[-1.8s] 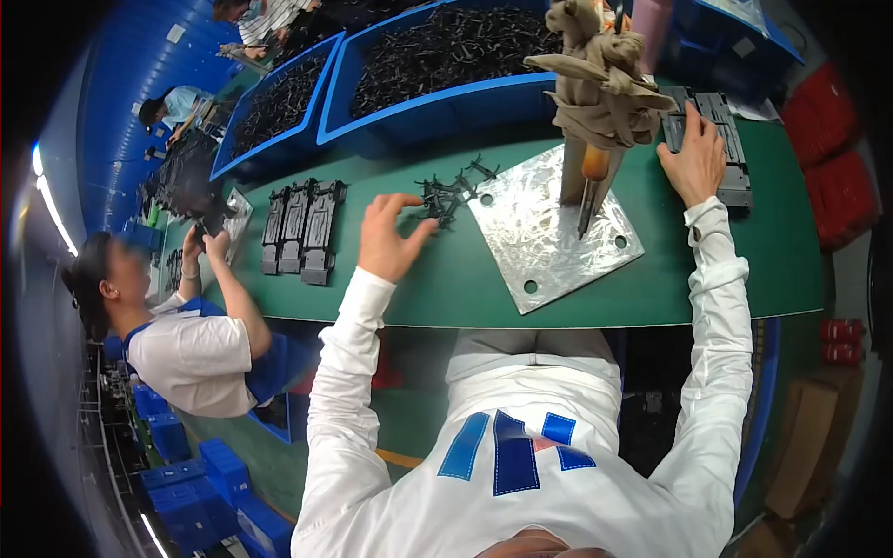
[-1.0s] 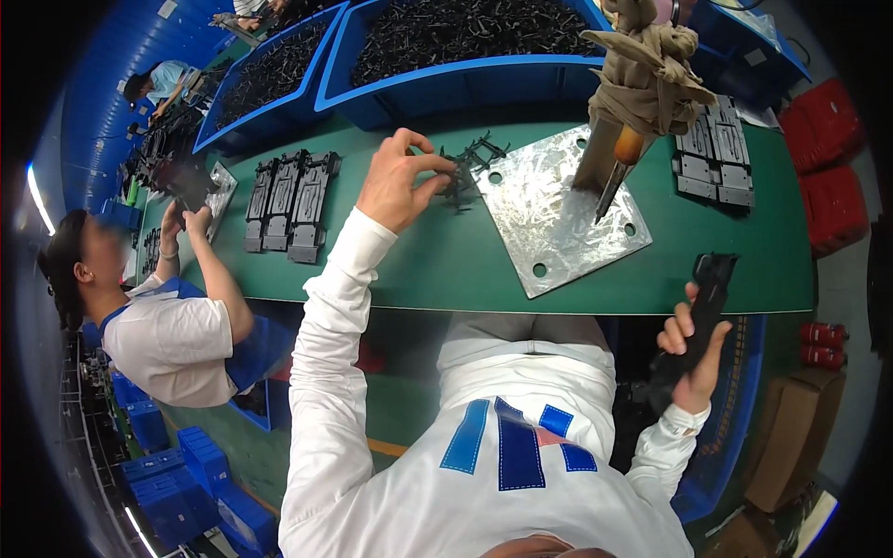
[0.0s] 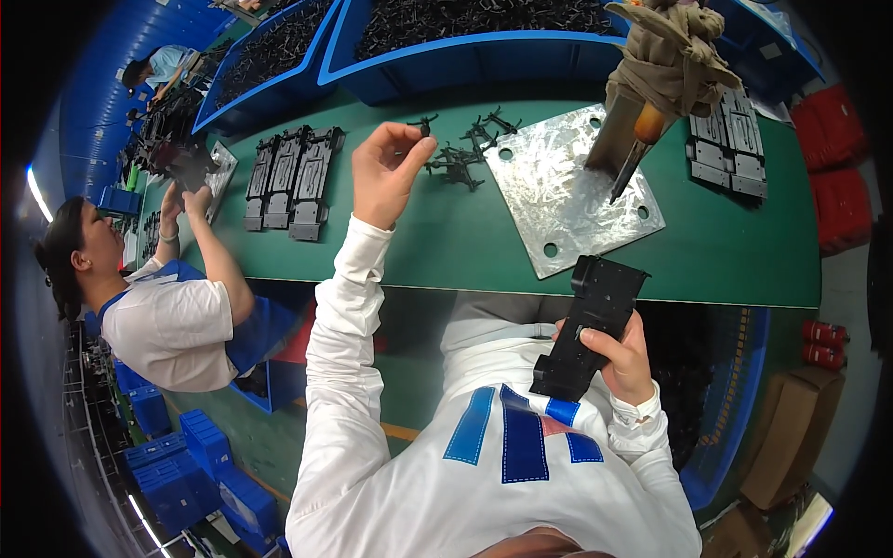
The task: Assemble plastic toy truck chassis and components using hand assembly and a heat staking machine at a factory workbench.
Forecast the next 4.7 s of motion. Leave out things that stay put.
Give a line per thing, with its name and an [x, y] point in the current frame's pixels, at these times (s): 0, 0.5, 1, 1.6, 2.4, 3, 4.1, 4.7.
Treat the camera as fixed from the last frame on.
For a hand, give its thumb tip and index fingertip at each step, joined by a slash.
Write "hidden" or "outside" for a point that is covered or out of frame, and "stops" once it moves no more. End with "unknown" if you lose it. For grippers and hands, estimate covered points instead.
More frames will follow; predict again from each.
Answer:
black plastic toy truck chassis: [587, 329] [576, 324] [572, 318] [572, 317] [556, 324] [545, 329] [550, 333] [553, 355]
small black plastic axle bracket: [423, 126] [464, 194] [471, 249] [477, 246] [444, 220] [542, 300] [555, 318] [547, 357]
left hand: [431, 142]/[420, 139] [466, 210]/[465, 186] [472, 258]/[473, 239] [468, 250]/[478, 232] [449, 226]/[437, 220] [516, 300]/[533, 289] [524, 320]/[545, 315] [513, 371]/[546, 354]
right hand: [586, 334]/[579, 303] [578, 326]/[583, 279] [577, 316]/[583, 270] [575, 313]/[589, 268] [552, 320]/[581, 258] [535, 340]/[558, 270] [550, 338]/[570, 292] [547, 373]/[572, 325]

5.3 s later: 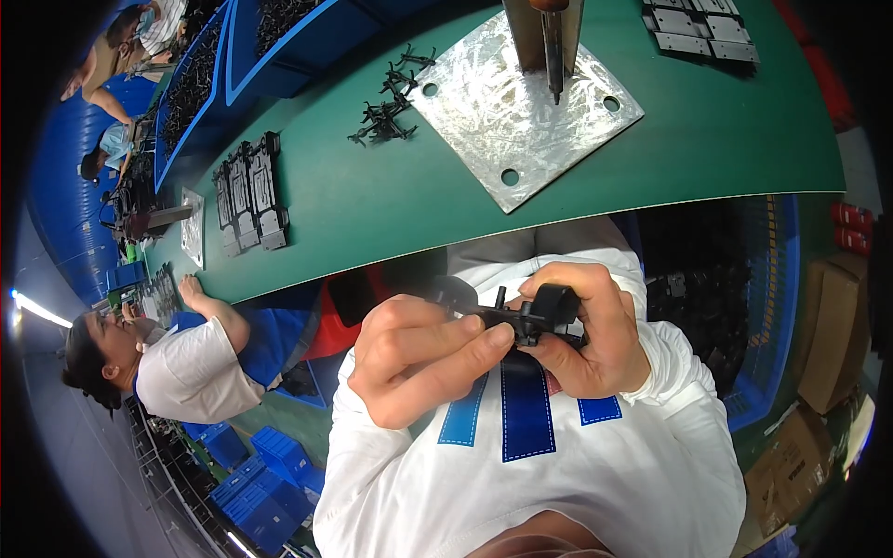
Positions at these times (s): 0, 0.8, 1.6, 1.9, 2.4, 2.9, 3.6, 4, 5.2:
black plastic toy truck chassis: [527, 317] [535, 292] [533, 311] [536, 311] [536, 329] [542, 316] [537, 302] [531, 300] [535, 276]
small black plastic axle bracket: [516, 328] [524, 286] [518, 315] [520, 320] [522, 341] [527, 324] [514, 305] [508, 303] hidden
left hand: [489, 349]/[504, 330] [507, 302]/[500, 287] [491, 327]/[481, 285] [495, 324]/[485, 285] [488, 336]/[477, 309] [505, 326]/[483, 285] [504, 313]/[470, 244] [496, 312]/[466, 254] [510, 296]/[505, 257]
right hand: [518, 342]/[531, 280] [527, 312]/[557, 255] [537, 333]/[555, 269] [534, 340]/[559, 275] [528, 358]/[555, 299] [544, 341]/[566, 277] [535, 312]/[559, 253] [528, 313]/[552, 254] [545, 277]/[529, 209]

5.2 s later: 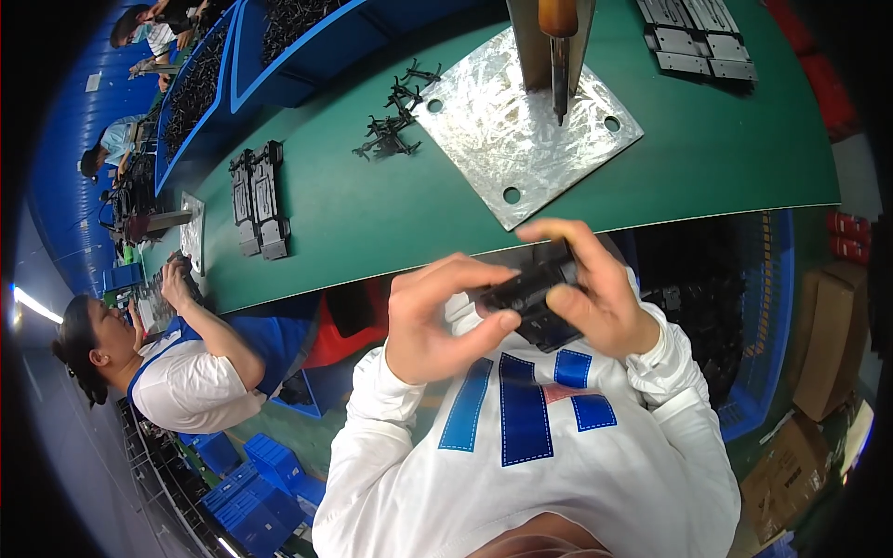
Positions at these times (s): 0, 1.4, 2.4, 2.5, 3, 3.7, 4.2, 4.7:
black plastic toy truck chassis: [536, 293] [538, 269] [595, 230] stops
left hand: [511, 312]/[507, 274] [507, 289]/[509, 248] [534, 183]/[518, 149] [534, 183]/[516, 149] [524, 183]/[505, 153] stops
right hand: [545, 293]/[531, 228] [521, 306]/[515, 264] [607, 160]/[553, 163] [606, 160]/[551, 162] stops

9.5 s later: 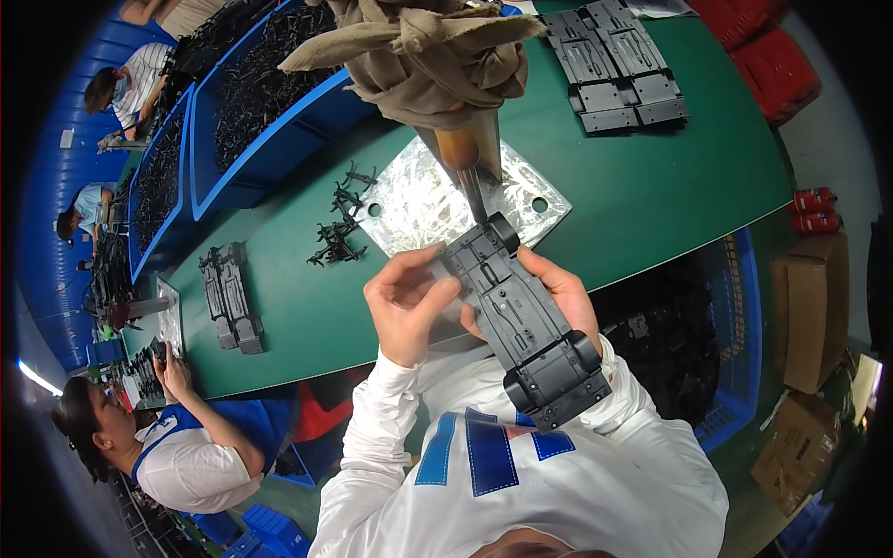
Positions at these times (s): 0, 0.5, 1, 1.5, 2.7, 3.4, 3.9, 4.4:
black plastic toy truck chassis: [523, 317] [536, 314] [538, 311] stops
left hand: [451, 284]/[441, 252] [475, 277]/[464, 244] [483, 266]/[475, 233] stops
right hand: [524, 248]/[478, 256] [549, 245]/[498, 252] [559, 240]/[504, 243] [561, 235]/[506, 237] unknown

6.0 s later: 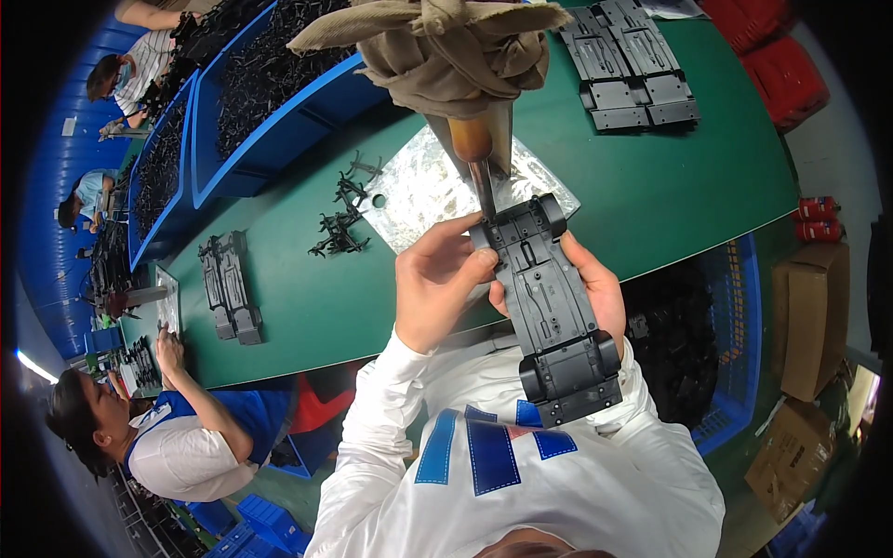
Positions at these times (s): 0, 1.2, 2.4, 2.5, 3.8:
black plastic toy truck chassis: [548, 304] [551, 303] [550, 304] [550, 304] [547, 327]
left hand: [492, 258]/[485, 220] [493, 259]/[482, 221] [493, 258]/[482, 218] [493, 259]/[482, 219] [493, 279]/[483, 249]

